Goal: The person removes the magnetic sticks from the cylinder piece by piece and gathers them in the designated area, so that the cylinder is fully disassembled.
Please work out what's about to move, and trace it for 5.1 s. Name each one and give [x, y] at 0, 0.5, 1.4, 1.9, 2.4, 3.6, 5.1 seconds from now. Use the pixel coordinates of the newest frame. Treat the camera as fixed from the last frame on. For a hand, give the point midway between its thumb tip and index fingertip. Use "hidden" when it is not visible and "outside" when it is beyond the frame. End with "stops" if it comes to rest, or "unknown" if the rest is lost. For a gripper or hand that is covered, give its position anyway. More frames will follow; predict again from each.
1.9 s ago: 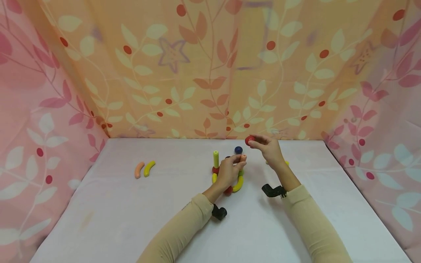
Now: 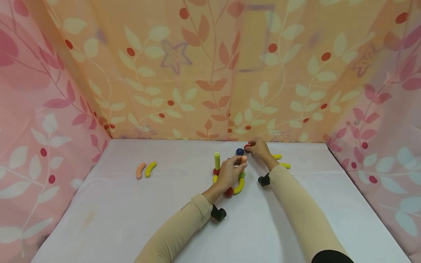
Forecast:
left hand: [245, 161] [245, 161] [243, 168] [238, 170] [214, 169] [218, 170] [219, 172]
right hand: [247, 146] [251, 142] [245, 156] [245, 155] [240, 148] [216, 158] [216, 156]

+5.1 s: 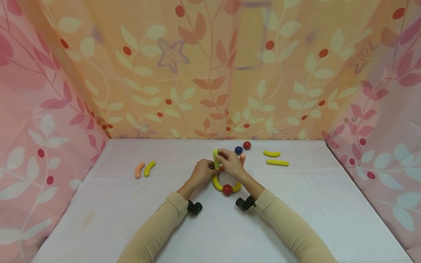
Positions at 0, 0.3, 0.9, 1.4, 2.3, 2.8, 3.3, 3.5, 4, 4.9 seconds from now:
light green straight stick: [216, 160] [216, 160] [220, 156] [245, 147] [274, 164] [276, 171] [277, 171] [276, 171] [277, 171] hidden
left hand: [217, 171] [218, 171] [217, 170] [217, 170] [218, 170] [218, 170] [218, 170] [218, 170] [218, 170] [229, 164]
right hand: [214, 154] [214, 153] [217, 151] [242, 143] [270, 165] [274, 172] [275, 172] [274, 173] [274, 173] [255, 162]

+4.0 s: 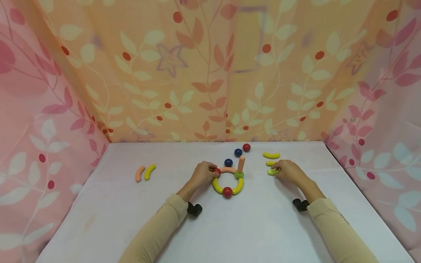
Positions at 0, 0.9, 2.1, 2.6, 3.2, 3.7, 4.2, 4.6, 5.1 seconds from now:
pink straight stick: [241, 164] [241, 164] [239, 164] [239, 164] [240, 163] [244, 166] [257, 167] [267, 171] [277, 180]
left hand: [218, 172] [228, 166] [240, 176] stops
right hand: [274, 174] [255, 163] [239, 162] [238, 161] [240, 158] [243, 160] [253, 165] [263, 171] [272, 181]

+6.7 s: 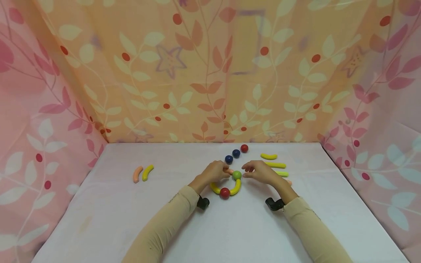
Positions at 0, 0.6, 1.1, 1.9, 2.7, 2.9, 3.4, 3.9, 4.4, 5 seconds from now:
pink curved stick: [230, 172] [225, 174] [222, 183] [221, 190] [221, 189] [220, 187] [217, 186] stops
assembly of yellow curved sticks and balls: [224, 193] [225, 198] [231, 209] [235, 217] stops
left hand: [229, 174] [227, 175] [222, 185] [224, 192] [223, 190] [222, 189] [219, 187] [218, 186] [219, 186] [216, 187]
right hand: [242, 173] [232, 177] [229, 185] [227, 192] stops

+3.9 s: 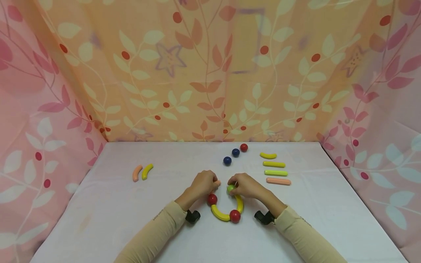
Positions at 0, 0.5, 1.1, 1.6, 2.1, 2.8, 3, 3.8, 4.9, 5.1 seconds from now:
pink curved stick: [216, 184] [216, 184] [215, 184] [215, 185] [215, 185] [214, 186] [215, 185] [223, 181] [221, 181] [223, 176]
assembly of yellow curved sticks and balls: [235, 216] [234, 217] [233, 217] [234, 217] [233, 217] [233, 217] [231, 217] [211, 213] stops
left hand: [218, 185] [219, 185] [215, 186] [214, 189] [213, 190] [212, 202] [212, 201] [213, 187] stops
right hand: [228, 191] [228, 192] [228, 191] [228, 191] [228, 191] [229, 192] [230, 193] [230, 192] [217, 184] [219, 180]

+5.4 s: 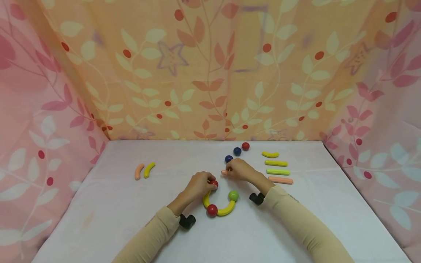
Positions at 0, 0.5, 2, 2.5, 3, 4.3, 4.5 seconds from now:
pink curved stick: [227, 172] [227, 173] [243, 175] [273, 187] [275, 188] [284, 191] [284, 191]
right hand: [224, 176] [224, 177] [239, 177] [269, 190] [273, 191] [233, 182] [223, 185]

